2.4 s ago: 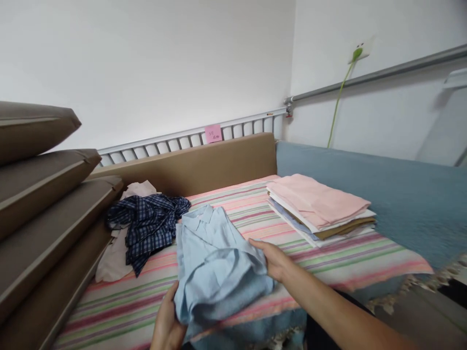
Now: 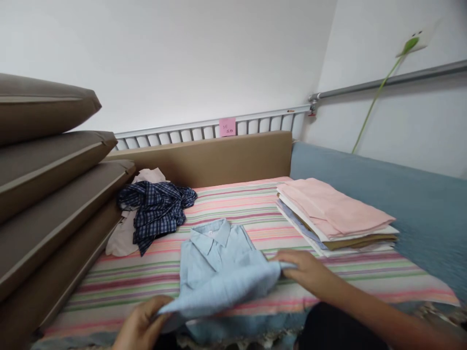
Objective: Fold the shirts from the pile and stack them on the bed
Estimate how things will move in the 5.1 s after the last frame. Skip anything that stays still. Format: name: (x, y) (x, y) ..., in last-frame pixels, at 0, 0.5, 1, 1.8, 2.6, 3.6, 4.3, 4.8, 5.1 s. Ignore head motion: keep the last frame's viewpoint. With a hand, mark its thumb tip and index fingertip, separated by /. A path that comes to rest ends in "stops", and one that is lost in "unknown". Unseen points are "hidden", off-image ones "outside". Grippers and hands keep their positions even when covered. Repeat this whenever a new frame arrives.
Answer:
light blue shirt: (223, 272) (216, 252) (217, 252) (226, 263) (227, 262) (226, 259) (230, 255) (229, 259) (226, 260)
left hand: (172, 293)/(176, 294) (188, 226)/(187, 228) (197, 228)/(195, 225) (178, 303)/(185, 292) (189, 250)/(185, 251) (244, 277)/(251, 264) (233, 258)/(232, 256) stops
right hand: (280, 269)/(270, 270) (230, 214)/(231, 215) (229, 221)/(229, 219) (285, 267)/(273, 263) (262, 244)/(261, 235) (276, 247)/(272, 248) (280, 283)/(280, 277) (283, 286)/(283, 290) (277, 288)/(278, 291)

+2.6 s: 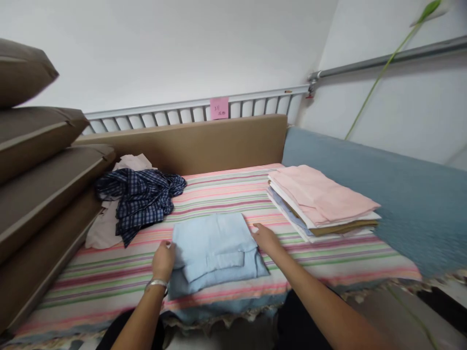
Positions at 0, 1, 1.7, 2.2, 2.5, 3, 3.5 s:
left hand: (175, 241)/(172, 241) (231, 266)/(239, 253) (220, 248)/(220, 245) (222, 250)/(222, 245) stops
right hand: (251, 232)/(249, 223) (264, 235)/(261, 236) (266, 270)/(266, 264) (269, 273)/(268, 276) (263, 274)/(264, 277) (273, 269)/(270, 273) (282, 264)/(276, 266)

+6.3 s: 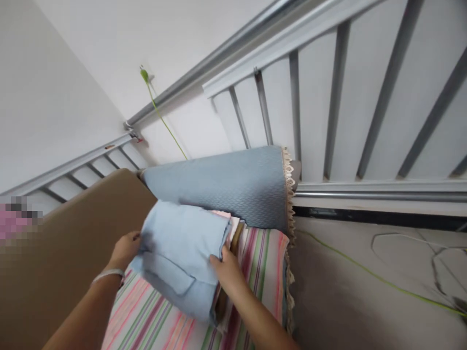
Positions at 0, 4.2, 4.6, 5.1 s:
light blue shirt: (184, 253) (183, 270) stops

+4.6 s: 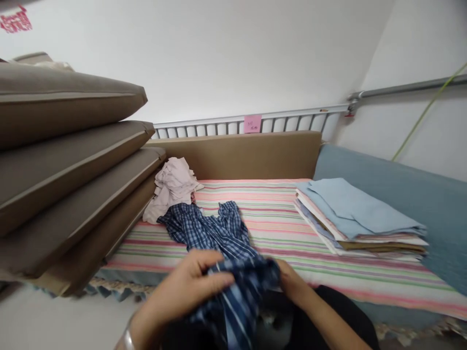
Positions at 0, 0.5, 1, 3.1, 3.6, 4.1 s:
navy plaid shirt: (223, 253) (225, 262) (226, 256) (224, 233) (215, 269) (211, 265)
left hand: (236, 267)/(228, 277) (204, 257)/(203, 261) (205, 284)/(207, 284) (186, 192)/(184, 189) (176, 265)/(176, 267) (167, 272)/(168, 273)
right hand: (258, 263)/(250, 262) (268, 262)/(261, 266) (273, 254)/(267, 255) (266, 232)/(258, 230) (267, 248)/(265, 254) (249, 347)/(239, 328)

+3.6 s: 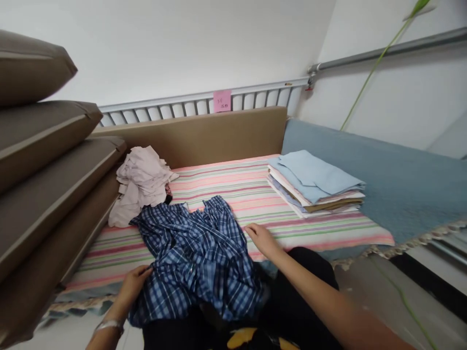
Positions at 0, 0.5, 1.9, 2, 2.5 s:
navy plaid shirt: (198, 261) (194, 258) (197, 252) stops
left hand: (155, 269)/(156, 269) (145, 279)/(147, 279) (150, 261)/(152, 261) (151, 262)/(152, 263) (148, 267)/(150, 267)
right hand: (246, 230)/(245, 235) (238, 321)/(228, 307) (234, 230)/(233, 234) (229, 240)/(234, 247) (236, 245)/(241, 249)

